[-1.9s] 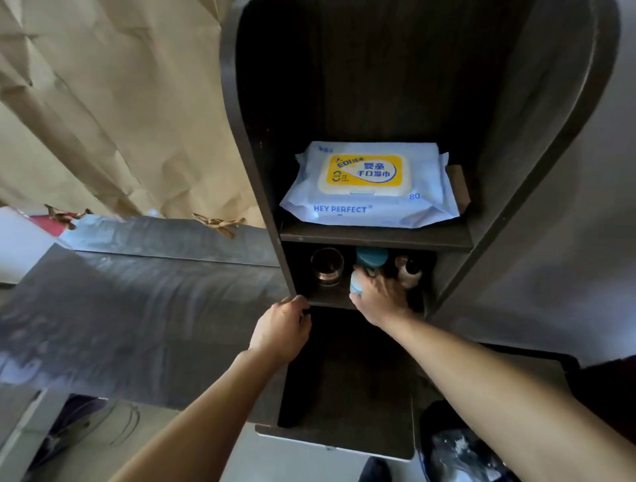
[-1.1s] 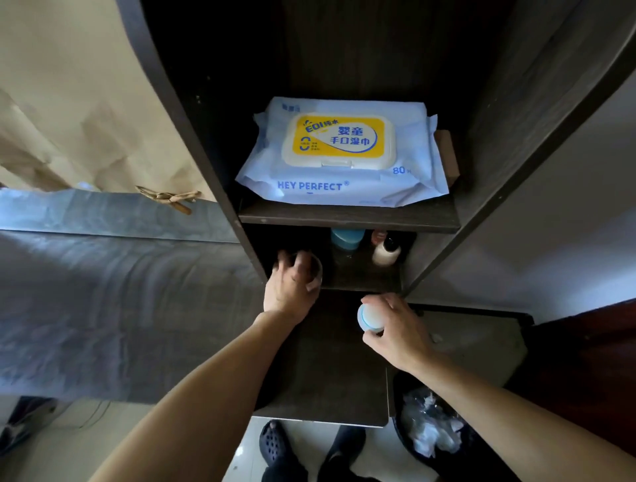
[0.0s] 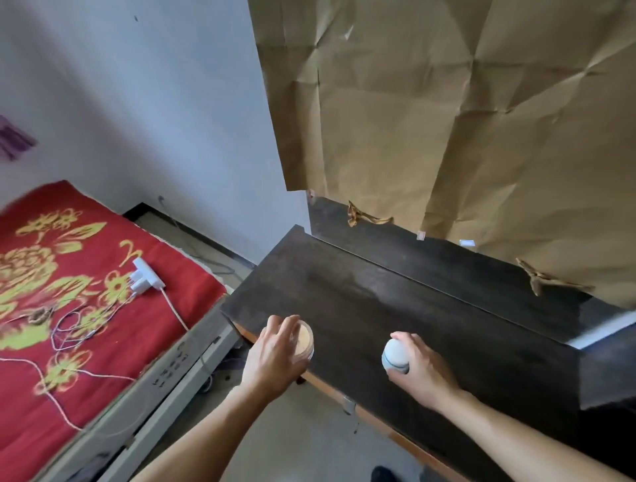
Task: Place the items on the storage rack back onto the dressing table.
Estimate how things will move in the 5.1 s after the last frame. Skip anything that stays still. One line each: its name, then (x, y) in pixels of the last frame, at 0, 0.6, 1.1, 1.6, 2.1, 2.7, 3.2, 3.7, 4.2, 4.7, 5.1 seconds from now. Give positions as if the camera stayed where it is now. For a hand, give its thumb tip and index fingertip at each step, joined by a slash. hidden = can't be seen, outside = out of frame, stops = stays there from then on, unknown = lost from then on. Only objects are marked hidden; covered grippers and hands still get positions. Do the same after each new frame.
round powder jar with pink lid: (300, 341) (278, 252) (300, 239) stops
small pale blue jar: (396, 356) (321, 261) (320, 246) stops
teal cream jar: outside outside outside outside outside outside outside outside outside outside (464, 371)
foundation bottle with black cap: outside outside outside outside outside outside outside outside outside outside (551, 407)
left hand: (309, 359)/(300, 320) (280, 260)/(276, 243) (296, 243)/(297, 233) (313, 241)/(316, 238) (430, 361)/(436, 360) outside outside outside outside outside (473, 393)/(452, 349)
right hand: (388, 367)/(391, 335) (315, 263)/(320, 244) (313, 251)/(319, 243) (343, 270)/(350, 263) (482, 450)/(496, 438) outside outside outside outside outside (566, 421)/(560, 396)

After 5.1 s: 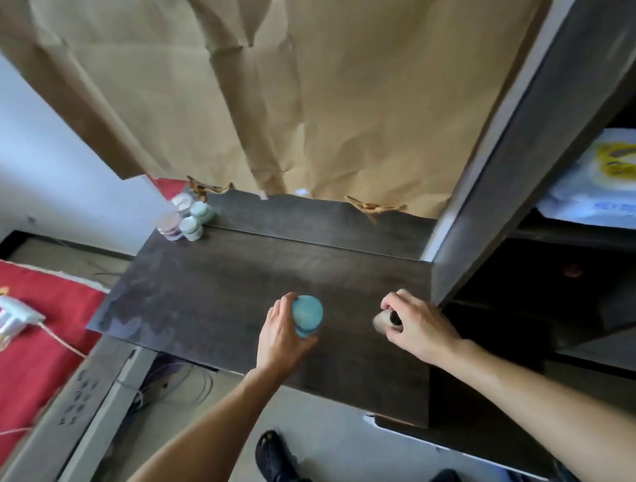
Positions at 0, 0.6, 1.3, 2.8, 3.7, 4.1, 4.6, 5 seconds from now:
teal cream jar: (306, 315) (175, 258) (211, 231) stops
foundation bottle with black cap: (388, 321) (242, 253) (227, 232) stops
lip tint tube with coral cap: (572, 269) (572, 269) (572, 269) (572, 269) (560, 273) (555, 274) (617, 325) outside
blue and yellow wet wipes pack: (598, 181) (598, 181) (598, 181) (598, 181) (598, 181) (598, 181) (598, 181) outside
left hand: (318, 332)/(297, 297) (182, 271)/(168, 246) (209, 239)/(209, 216) (364, 368)/(374, 368) (470, 302)/(472, 297) (479, 306)/(477, 299) outside outside
right hand: (392, 330)/(386, 311) (235, 256)/(236, 236) (219, 232)/(222, 220) (433, 450)/(459, 440) (551, 285)/(566, 269) (557, 277)/(552, 279) (605, 333)/(606, 313) outside

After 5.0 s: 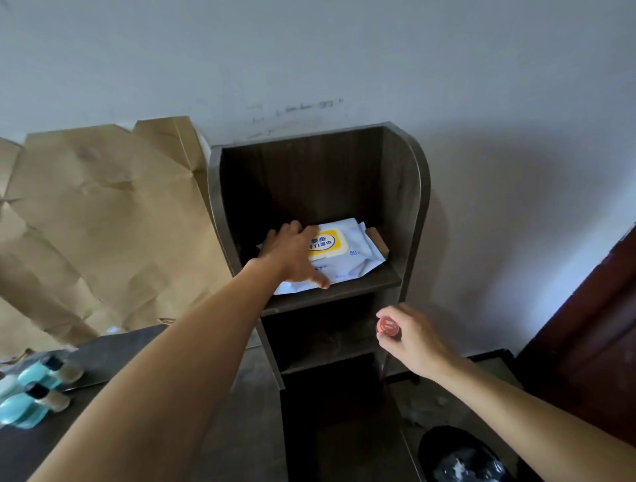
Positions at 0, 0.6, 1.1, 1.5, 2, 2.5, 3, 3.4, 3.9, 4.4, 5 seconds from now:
lip tint tube with coral cap: (388, 327) (382, 280) (315, 360) (160, 433) (145, 402) (176, 380) (161, 395) stops
blue and yellow wet wipes pack: (323, 254) (322, 268) (229, 397) outside (53, 456) (111, 400) (95, 429) (53, 447) stops
left hand: (329, 284)/(317, 226) (330, 296)/(306, 242) (243, 427)/(209, 364) outside/(49, 480) outside/(54, 429) (90, 433)/(111, 383) (67, 474)/(96, 412) (43, 460)/(66, 416) (154, 399)/(169, 390) (300, 319)/(303, 297) (292, 319)/(285, 275)
right hand: (380, 336)/(377, 321) (370, 287)/(371, 275) (305, 369)/(302, 351) (156, 445)/(160, 419) (144, 415)/(149, 395) (174, 389)/(180, 376) (154, 406)/(162, 387) (142, 415)/(158, 389) (239, 381)/(256, 360) (350, 301)/(354, 281) (351, 285)/(319, 268)

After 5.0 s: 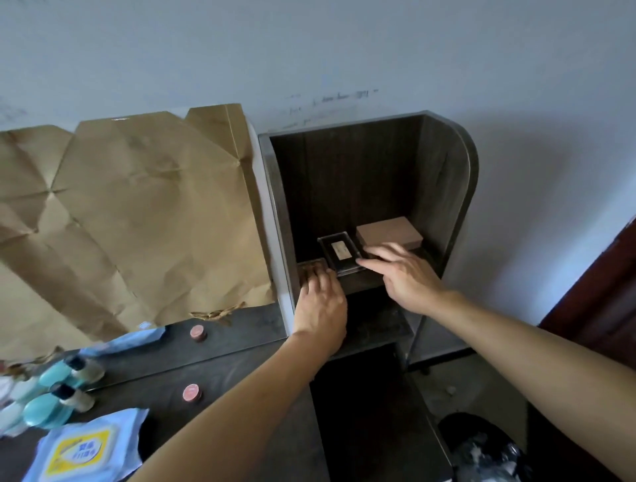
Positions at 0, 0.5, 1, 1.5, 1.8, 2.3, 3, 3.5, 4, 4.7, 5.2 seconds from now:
lip tint tube with coral cap: (192, 394) (192, 394) (192, 394) (192, 394) (192, 394) (192, 394) (192, 394) (189, 395) (225, 367) (194, 374) (194, 374)
small clear pink makeup compact: (312, 269) (331, 297) (276, 360) (183, 410) (141, 402) (160, 379) (152, 386) (147, 389) (139, 391) (128, 393) (128, 393)
clear black makeup case with label: (341, 252) (356, 261) (360, 294) (291, 392) (225, 385) (232, 367) (192, 373) (163, 379) stops
left hand: (335, 307)/(326, 264) (324, 310)/(331, 304) (270, 373)/(271, 369) (176, 428)/(177, 418) (130, 413)/(131, 412) (147, 395)/(161, 384) (130, 398)/(144, 395) (145, 400)/(145, 380) (143, 393)/(152, 380) (170, 376)/(178, 372) (295, 349)/(303, 347)
right hand: (390, 272)/(358, 257) (370, 294)/(366, 257) (382, 303)/(377, 294) (305, 402)/(290, 389) (222, 389)/(225, 386) (244, 368)/(252, 347) (206, 371)/(212, 361) (178, 390)/(202, 371) (216, 372)/(225, 363) (227, 370)/(235, 358) (354, 326)/(361, 320)

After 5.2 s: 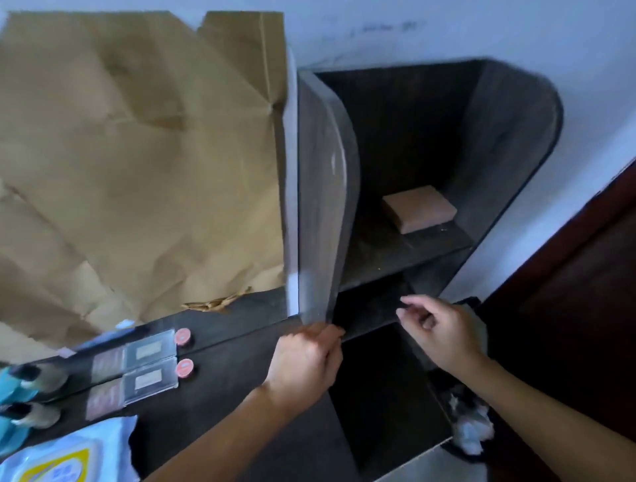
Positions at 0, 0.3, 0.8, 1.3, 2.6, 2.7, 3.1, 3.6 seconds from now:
blue and yellow wet wipes pack: (70, 459) (70, 459) (70, 459) (70, 459) (70, 459) (70, 459) (70, 459) outside
flat dusty pink box: (419, 209) (419, 209) (419, 209) (422, 221) (237, 368) (229, 360) (217, 359) (213, 360)
left hand: (334, 342)/(340, 338) (403, 297)/(401, 273) (378, 306)/(376, 252) (373, 310)/(381, 259) outside outside outside outside
right hand: (401, 311)/(402, 303) (426, 219)/(430, 190) (421, 240)/(401, 188) (423, 247)/(415, 207) (242, 391)/(226, 353) (234, 381)/(218, 350) (213, 384)/(210, 357) (88, 459)/(107, 429)

